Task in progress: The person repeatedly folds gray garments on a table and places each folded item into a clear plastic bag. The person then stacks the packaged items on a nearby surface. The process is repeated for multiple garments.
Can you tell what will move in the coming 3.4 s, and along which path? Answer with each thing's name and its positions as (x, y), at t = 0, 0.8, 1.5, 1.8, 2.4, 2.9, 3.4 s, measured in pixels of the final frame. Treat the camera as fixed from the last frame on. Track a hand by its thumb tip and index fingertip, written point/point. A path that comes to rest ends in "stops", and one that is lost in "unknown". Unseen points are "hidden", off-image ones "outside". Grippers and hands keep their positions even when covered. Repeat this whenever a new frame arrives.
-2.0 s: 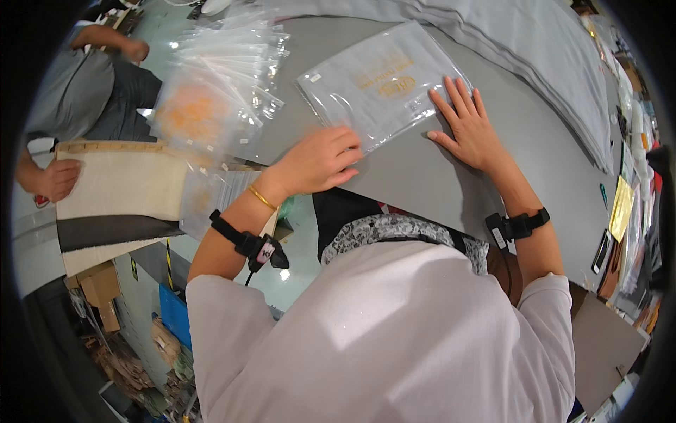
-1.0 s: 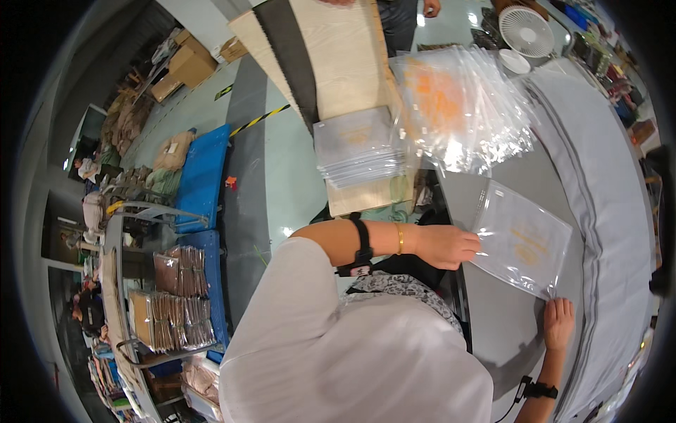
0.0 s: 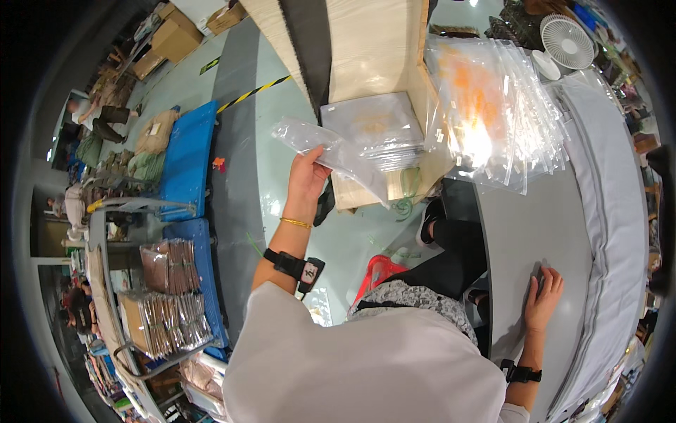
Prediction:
gray garment packed in clear bag: (336, 154) (370, 129) stops
gray garment: (618, 222) (618, 222) (618, 222) (618, 222) (616, 279) (611, 288) (578, 307)
left hand: (318, 144)/(321, 134) (356, 192)/(357, 197) (111, 245)/(113, 237) (421, 147)/(432, 122) (526, 267)/(547, 256) (619, 235)/(609, 248) (568, 222)/(559, 237)
right hand: (537, 282)/(545, 269) (536, 250)/(545, 239) (509, 242)/(527, 225) (522, 256)/(529, 242) (586, 328)/(587, 328) (595, 346)/(602, 347) outside

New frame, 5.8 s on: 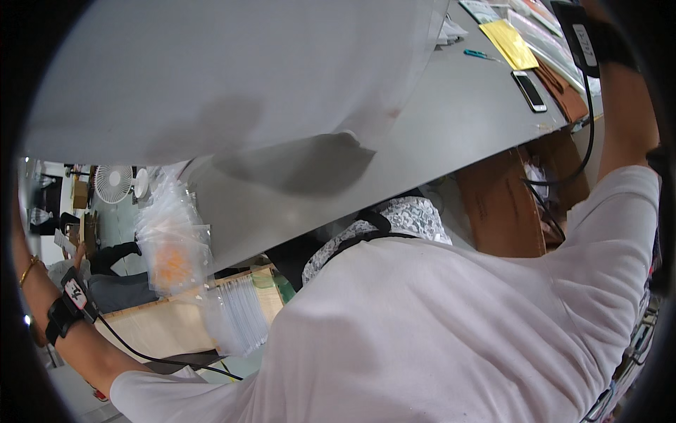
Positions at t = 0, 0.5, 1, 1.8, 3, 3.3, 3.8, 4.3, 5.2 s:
gray garment: hidden hidden (191, 50) (309, 164) (318, 157) (311, 151) (314, 158) (315, 161) (256, 128)

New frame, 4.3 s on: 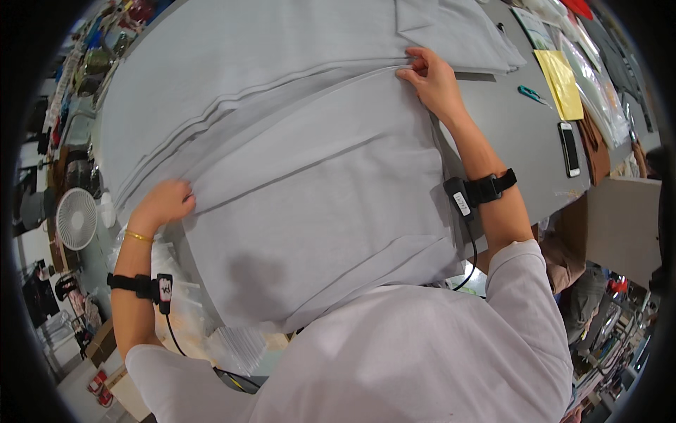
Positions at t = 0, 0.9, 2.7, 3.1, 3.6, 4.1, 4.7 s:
gray garment: (317, 201) (239, 269) (243, 257) (305, 176) (302, 197) (303, 197) (311, 229)
left hand: (190, 200)/(182, 201) (117, 401)/(110, 400) unknown

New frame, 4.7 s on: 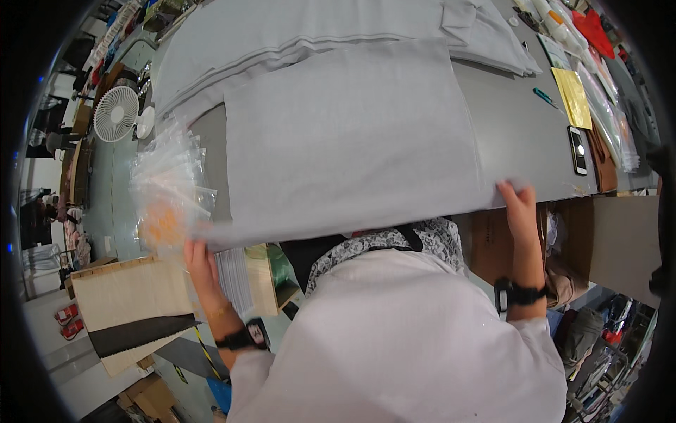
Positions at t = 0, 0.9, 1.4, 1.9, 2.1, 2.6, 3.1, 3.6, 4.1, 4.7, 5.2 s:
gray garment: (349, 148) (345, 128) (344, 128) (333, 148) (331, 154) (326, 149) (327, 146) (330, 145) (360, 133) stops
clear plastic bag with gold print: hidden hidden hidden hidden hidden hidden hidden hidden (175, 208) (254, 176) (337, 229)
left hand: (202, 234)/(203, 224) (191, 177)/(196, 186) (268, 159)/(250, 134) (264, 161)/(270, 153) (276, 158)/(276, 152) (266, 147)/(255, 136) (312, 186)/(301, 171) (266, 195)/(258, 191) (186, 180)/(181, 187) (276, 207)/(275, 198) (266, 234)/(258, 224)
right hand: (496, 182)/(491, 185) (481, 99)/(483, 104) (456, 109)/(470, 107) (368, 115)/(373, 85) (299, 161)/(299, 138) (369, 178)/(369, 142) (359, 161)/(352, 123) (286, 178)/(271, 146) (348, 189)/(320, 170) (286, 208)/(275, 200) (404, 203)/(414, 197)

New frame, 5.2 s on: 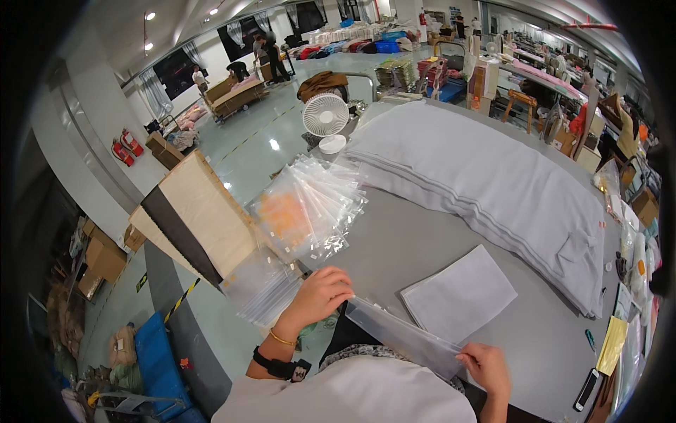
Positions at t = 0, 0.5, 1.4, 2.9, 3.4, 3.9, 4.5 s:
gray garment: (461, 295) (461, 295) (478, 317) (420, 265) (414, 261) stops
clear plastic bag with gold print: (404, 336) (392, 241) (409, 272) (422, 267) (415, 262) stops
left hand: (359, 300)/(360, 290) (357, 242)/(358, 239) (421, 306)/(425, 295) (424, 341)/(430, 314) (401, 279)/(416, 258) (401, 295)/(417, 277) (366, 307)/(370, 302)
right hand: (453, 354)/(462, 354) (461, 326)/(472, 299) (471, 315)/(478, 300) (413, 294)/(403, 275) (396, 299)/(393, 277) (433, 300)/(444, 276) (388, 319)/(390, 307)

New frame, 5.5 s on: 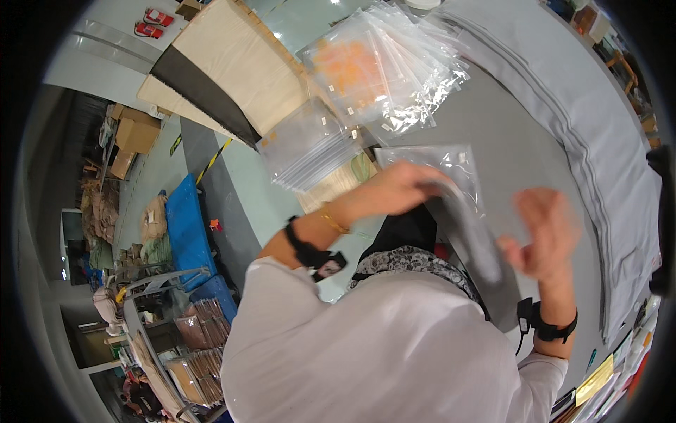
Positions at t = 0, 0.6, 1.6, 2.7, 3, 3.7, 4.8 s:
gray garment: (456, 217) (297, 138) (306, 141) (306, 141) (306, 141) (306, 141) hidden
clear plastic bag with gold print: (454, 211) (297, 138) (306, 141) (306, 141) (306, 141) (306, 141) hidden
gray garment: (591, 137) (591, 137) (632, 137) (597, 195) (601, 201) (597, 187) (611, 285)
left hand: (425, 197)/(447, 177) (303, 144)/(302, 131) (593, 120)/(597, 133) (464, 130)/(466, 140) (461, 129)/(461, 140) (463, 131)/(462, 143) (448, 32)/(454, 15)
right hand: (521, 215)/(524, 201) (536, 242)/(536, 242) (609, 372)/(618, 363) (533, 365)/(536, 366) (531, 365)/(535, 365) (533, 369)/(537, 366) (501, 406)/(508, 405)

